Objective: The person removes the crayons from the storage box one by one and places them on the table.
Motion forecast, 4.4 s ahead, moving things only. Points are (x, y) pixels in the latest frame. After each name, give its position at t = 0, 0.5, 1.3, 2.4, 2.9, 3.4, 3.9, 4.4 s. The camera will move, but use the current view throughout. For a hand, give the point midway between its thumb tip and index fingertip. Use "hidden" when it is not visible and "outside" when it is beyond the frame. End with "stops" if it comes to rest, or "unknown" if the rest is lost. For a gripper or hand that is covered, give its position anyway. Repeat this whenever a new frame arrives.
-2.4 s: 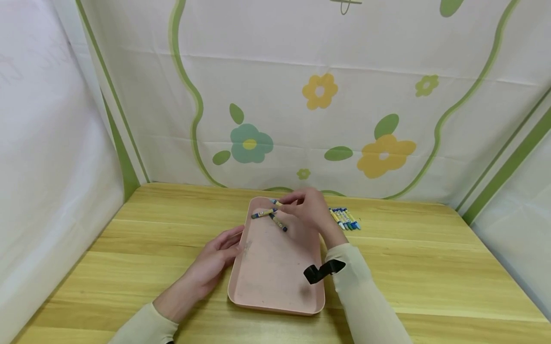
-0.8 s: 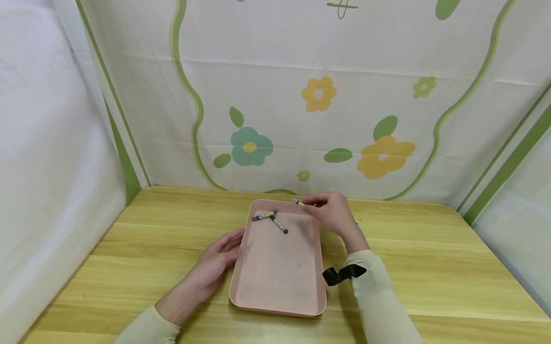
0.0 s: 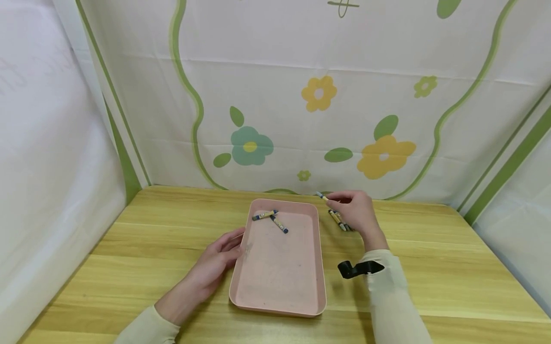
yellow-wrapped light blue crayon: (325, 199) (347, 200) (357, 211) (356, 219) (356, 219) (356, 219) hidden hidden
right hand: (328, 201) (350, 202) (358, 211) (358, 216) (358, 206) (350, 200) (339, 196) (335, 189)

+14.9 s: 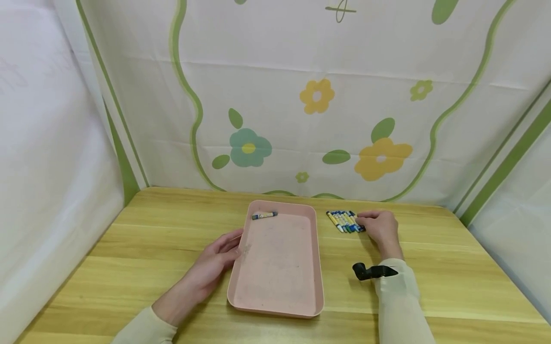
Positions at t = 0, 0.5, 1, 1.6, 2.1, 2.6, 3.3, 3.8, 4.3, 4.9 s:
right hand: (359, 218) (359, 218) (358, 213) (352, 202) (343, 198) (329, 199) (310, 197) (300, 195) (292, 192) (273, 197)

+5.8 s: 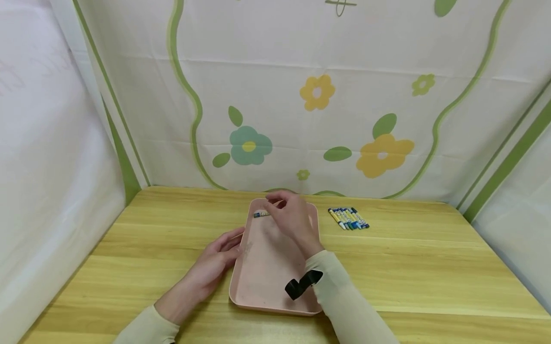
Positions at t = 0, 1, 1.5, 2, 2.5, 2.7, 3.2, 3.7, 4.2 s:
right hand: (263, 201) (264, 210) (266, 213) (266, 219) (269, 222) (267, 224) (262, 226) (263, 225) (266, 219)

